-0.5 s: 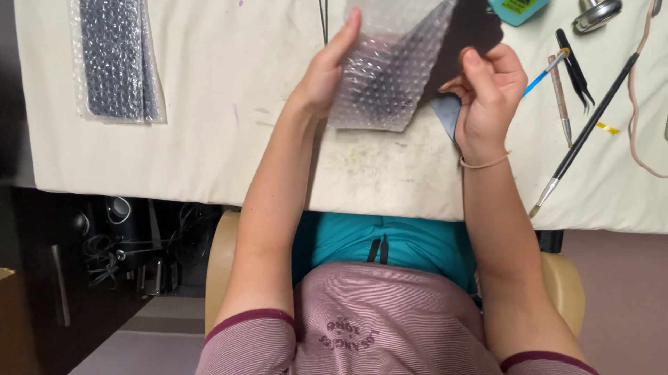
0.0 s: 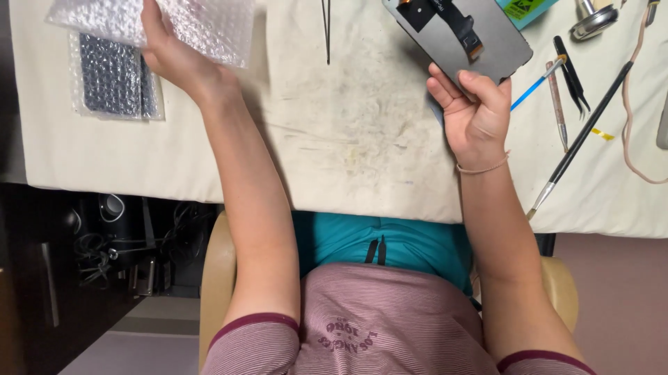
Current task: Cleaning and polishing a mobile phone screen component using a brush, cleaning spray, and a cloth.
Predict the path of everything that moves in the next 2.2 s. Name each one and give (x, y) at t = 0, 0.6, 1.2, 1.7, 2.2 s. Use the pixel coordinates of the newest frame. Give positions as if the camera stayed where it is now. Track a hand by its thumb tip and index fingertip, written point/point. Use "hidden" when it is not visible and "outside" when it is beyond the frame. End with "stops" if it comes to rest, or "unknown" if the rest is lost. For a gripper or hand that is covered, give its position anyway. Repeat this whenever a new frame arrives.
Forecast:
empty clear bubble wrap pouch: (162, 21) (72, 34) (239, 29) (234, 37) (230, 29)
phone screen with metal back and flex cable: (459, 34) (430, 47) (390, 64) stops
left hand: (152, 1)/(143, 0) (115, 18)/(86, 43) (159, 16)/outside (262, 59)/outside (328, 9)/(317, 12)
right hand: (460, 78)/(474, 65) (459, 79)/(467, 39) (396, 108)/(415, 62) (398, 111)/(406, 73) (527, 143)/(543, 137)

